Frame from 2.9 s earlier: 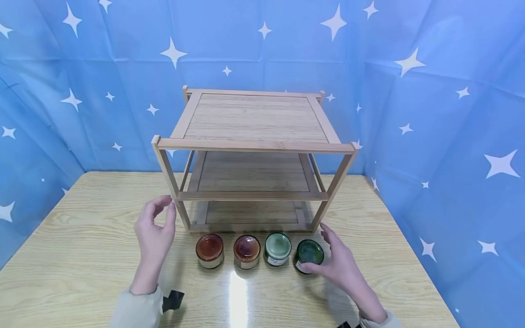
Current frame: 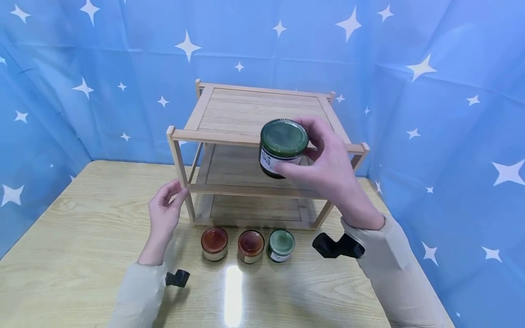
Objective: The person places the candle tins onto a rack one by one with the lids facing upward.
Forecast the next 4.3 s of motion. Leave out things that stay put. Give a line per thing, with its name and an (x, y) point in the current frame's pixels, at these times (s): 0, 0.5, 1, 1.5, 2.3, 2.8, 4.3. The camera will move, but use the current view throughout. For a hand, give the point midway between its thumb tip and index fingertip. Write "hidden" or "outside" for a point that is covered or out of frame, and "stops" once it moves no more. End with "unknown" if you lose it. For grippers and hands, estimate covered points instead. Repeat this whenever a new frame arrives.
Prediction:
dark green candle jar: (283, 149) (255, 119) (243, 105) (235, 98) (226, 96) (224, 99) (219, 108)
right hand: (287, 146) (257, 113) (245, 99) (234, 93) (229, 90) (229, 91) (220, 94)

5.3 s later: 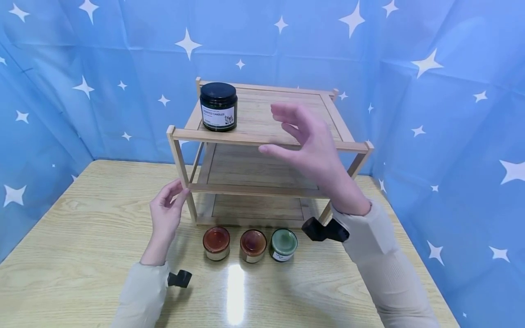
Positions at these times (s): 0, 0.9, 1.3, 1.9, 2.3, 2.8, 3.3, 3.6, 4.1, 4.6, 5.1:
light green candle jar: (283, 245) (283, 245) (283, 245) (283, 245) (283, 245) (284, 245) (285, 245) (290, 238) (294, 226) (304, 198) (303, 166)
right hand: (274, 129) (293, 184) (298, 206) (297, 230) (295, 241) (290, 245) (291, 245) (295, 237) (300, 225) (311, 197) (307, 163)

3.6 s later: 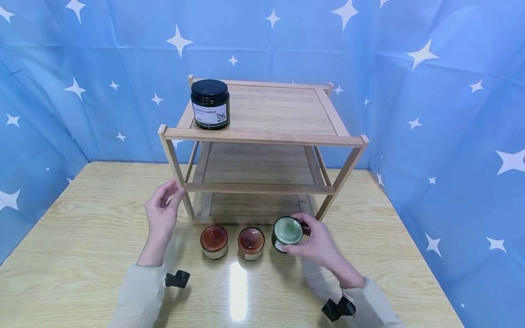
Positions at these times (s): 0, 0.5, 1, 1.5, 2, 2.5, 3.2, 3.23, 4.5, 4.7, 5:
light green candle jar: (287, 235) (291, 223) (299, 195) (296, 163) (288, 127) (280, 109) (271, 96) (271, 96) (263, 94) (261, 97) (257, 101)
right hand: (292, 234) (297, 221) (307, 193) (301, 159) (290, 120) (284, 101) (270, 84) (269, 83) (267, 90) (263, 91) (260, 91)

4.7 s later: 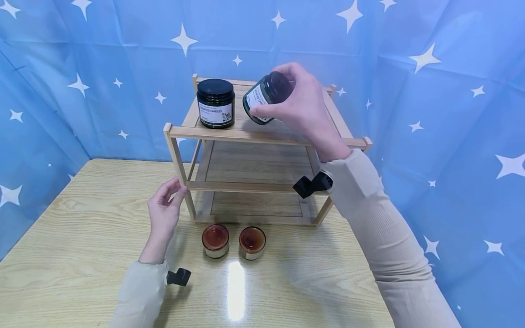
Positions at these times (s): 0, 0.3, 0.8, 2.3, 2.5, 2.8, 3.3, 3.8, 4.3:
light green candle jar: (267, 97) (263, 102) (260, 105) stops
right hand: (268, 92) (266, 92) (259, 97) (288, 157) (285, 174) (276, 207) (266, 231) (264, 239) (261, 244)

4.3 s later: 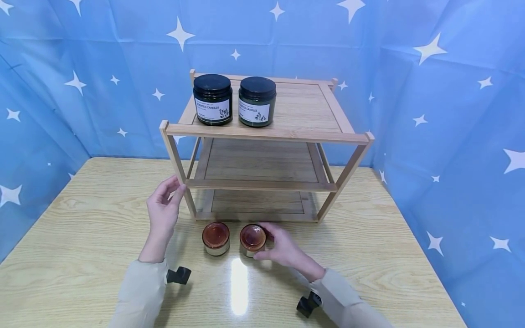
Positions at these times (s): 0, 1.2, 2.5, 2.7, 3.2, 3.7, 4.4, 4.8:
amber candle jar: (253, 240) (265, 228) (313, 175) (319, 161) (327, 116) (319, 95) (313, 93) (304, 98)
right hand: (261, 242) (272, 230) (319, 178) (323, 163) (330, 115) (320, 94) (316, 89) (308, 91)

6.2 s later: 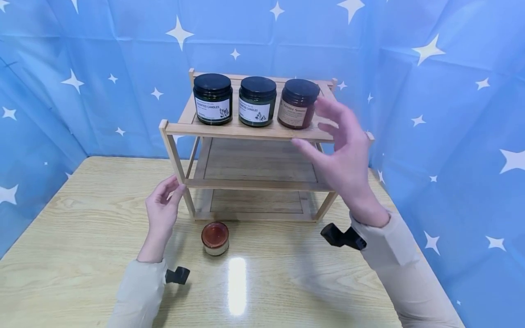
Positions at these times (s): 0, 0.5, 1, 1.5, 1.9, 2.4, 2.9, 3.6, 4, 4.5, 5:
amber candle jar: (215, 238) (215, 238) (215, 238) (215, 238) (215, 237) (217, 237) (229, 234) (278, 206) (307, 191) (341, 170) (361, 149)
right hand: (312, 121) (289, 181) (251, 220) (229, 238) (224, 240) (222, 239) (233, 237) (283, 207) (313, 189) (346, 166) (366, 144)

